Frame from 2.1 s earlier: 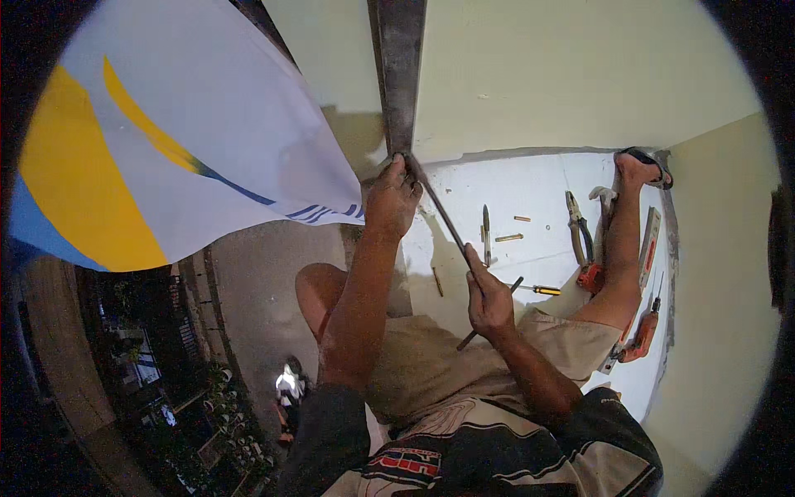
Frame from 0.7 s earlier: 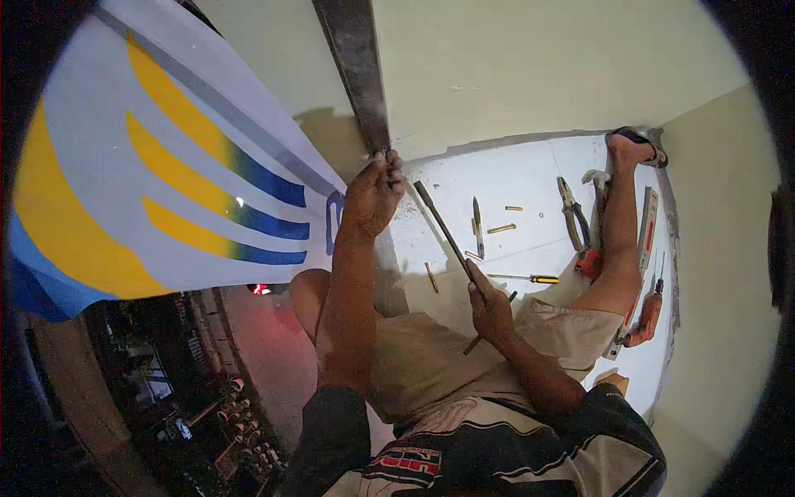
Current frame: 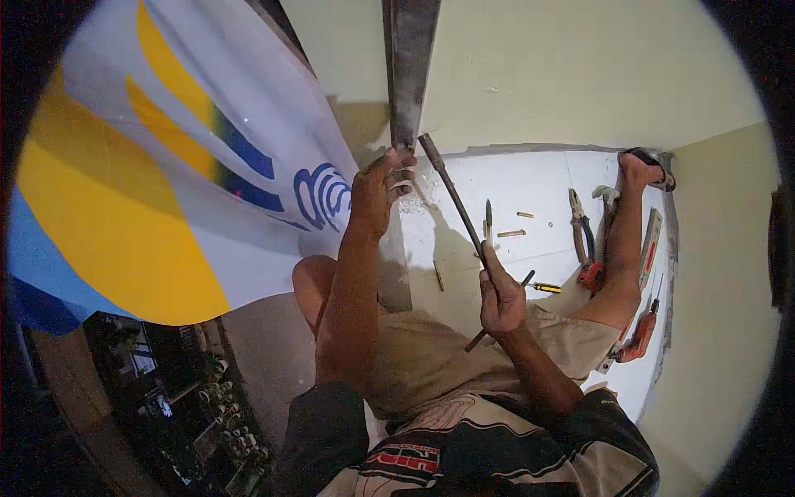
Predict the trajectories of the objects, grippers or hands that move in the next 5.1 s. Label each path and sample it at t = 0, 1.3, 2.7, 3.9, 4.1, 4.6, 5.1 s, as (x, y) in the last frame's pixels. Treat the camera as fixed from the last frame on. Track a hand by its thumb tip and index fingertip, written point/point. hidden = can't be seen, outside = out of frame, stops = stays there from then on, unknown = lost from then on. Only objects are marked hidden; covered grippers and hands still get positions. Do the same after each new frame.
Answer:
left hand: (391, 152)/(405, 154) (391, 152)/(402, 159) (374, 152)/(400, 150) (383, 149)/(407, 143) (383, 152)/(402, 152) (384, 154)/(403, 151) (396, 160)/(406, 148)

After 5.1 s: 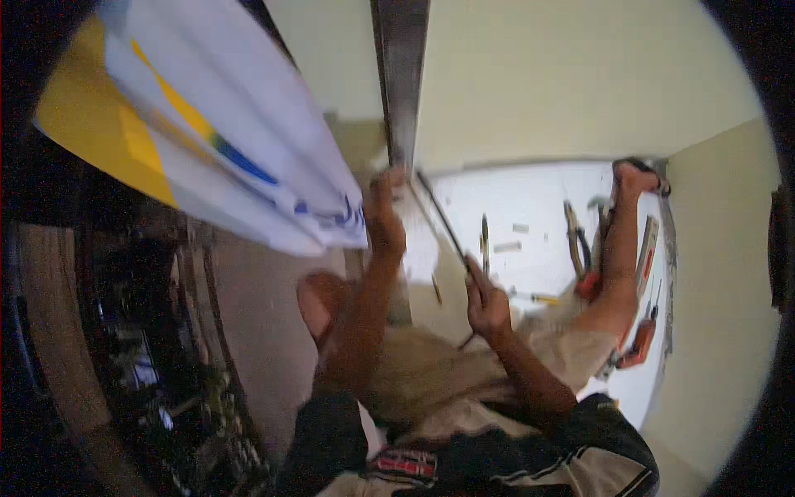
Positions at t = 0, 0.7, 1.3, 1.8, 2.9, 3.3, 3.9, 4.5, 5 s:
T-handle socket wrench: (457, 247) (611, 212) hidden hidden hidden hidden hidden hidden hidden
left hand: (393, 187)/(403, 175) (568, 93)/(564, 65) unknown
right hand: (478, 285)/(479, 263) (535, 437)/(618, 270) unknown

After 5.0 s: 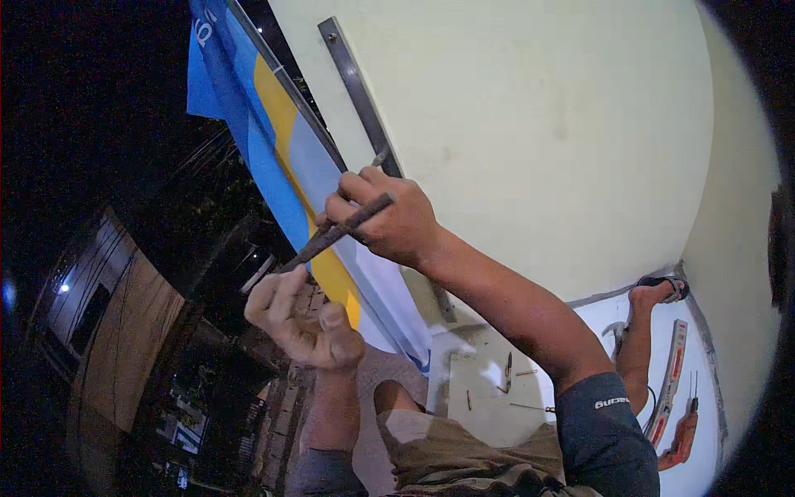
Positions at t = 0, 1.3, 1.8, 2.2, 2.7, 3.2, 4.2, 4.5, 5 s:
T-handle socket wrench: (342, 209) (348, 206) (361, 219) (354, 219) (345, 225) (349, 225) (347, 247) (359, 242) (362, 239)
left hand: (324, 313)/(297, 274) (378, 194)/(364, 181) (387, 181)/(381, 174) (377, 180)/(375, 166) (380, 183)/(380, 171) (375, 181)/(374, 168) (368, 200)/(366, 184) (379, 195)/(375, 179) (381, 183)/(376, 165)
right hand: (336, 222)/(348, 213) (317, 273)/(253, 253) (327, 279)/(326, 264) (325, 272)/(302, 241) (320, 290)/(315, 272) (280, 286)/(245, 252) (326, 316)/(306, 278) (335, 310)/(314, 269) (364, 333)/(353, 288)

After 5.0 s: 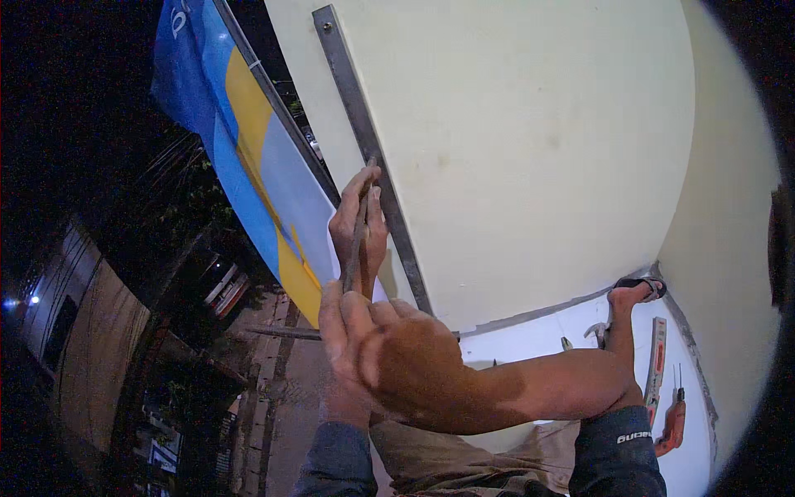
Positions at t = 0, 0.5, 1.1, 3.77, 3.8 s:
T-handle socket wrench: (355, 248) (353, 247) (349, 223) (464, 440) (464, 440)
left hand: (374, 189)/(369, 169) (312, 274)/(267, 260) (377, 184)/(364, 170) (379, 162)/(360, 156) (378, 167)/(363, 159)
right hand: (366, 351)/(352, 303) (314, 318)/(292, 285) (291, 323)/(264, 295) (567, 367)/(568, 365) (561, 372)/(563, 370)

